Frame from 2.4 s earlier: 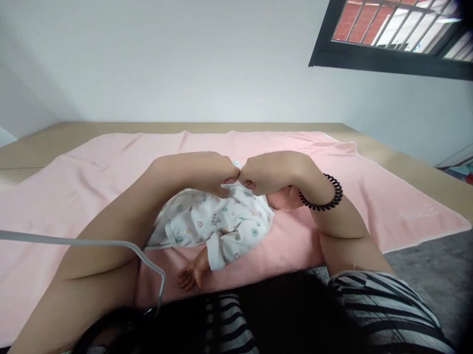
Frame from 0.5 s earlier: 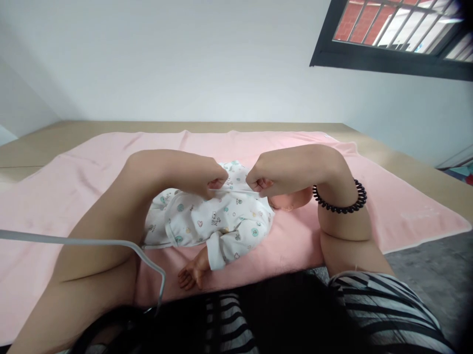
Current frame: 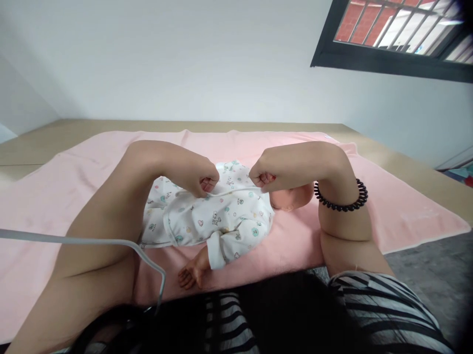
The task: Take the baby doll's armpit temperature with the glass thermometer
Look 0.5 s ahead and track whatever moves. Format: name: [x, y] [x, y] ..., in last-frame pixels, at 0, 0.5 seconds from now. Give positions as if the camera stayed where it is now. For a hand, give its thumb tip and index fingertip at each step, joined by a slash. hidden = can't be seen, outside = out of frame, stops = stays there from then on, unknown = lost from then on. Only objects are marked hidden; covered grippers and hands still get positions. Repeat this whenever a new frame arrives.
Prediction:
left hand: [197, 194]/[198, 193] [199, 190]/[200, 182]

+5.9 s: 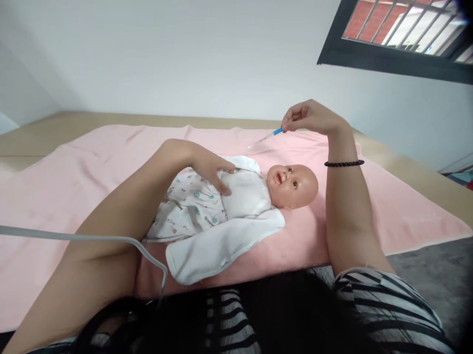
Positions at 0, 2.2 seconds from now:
glass thermometer with blue end: [266, 138] [242, 170]
right hand: [280, 132]/[283, 130] [261, 175]/[255, 173]

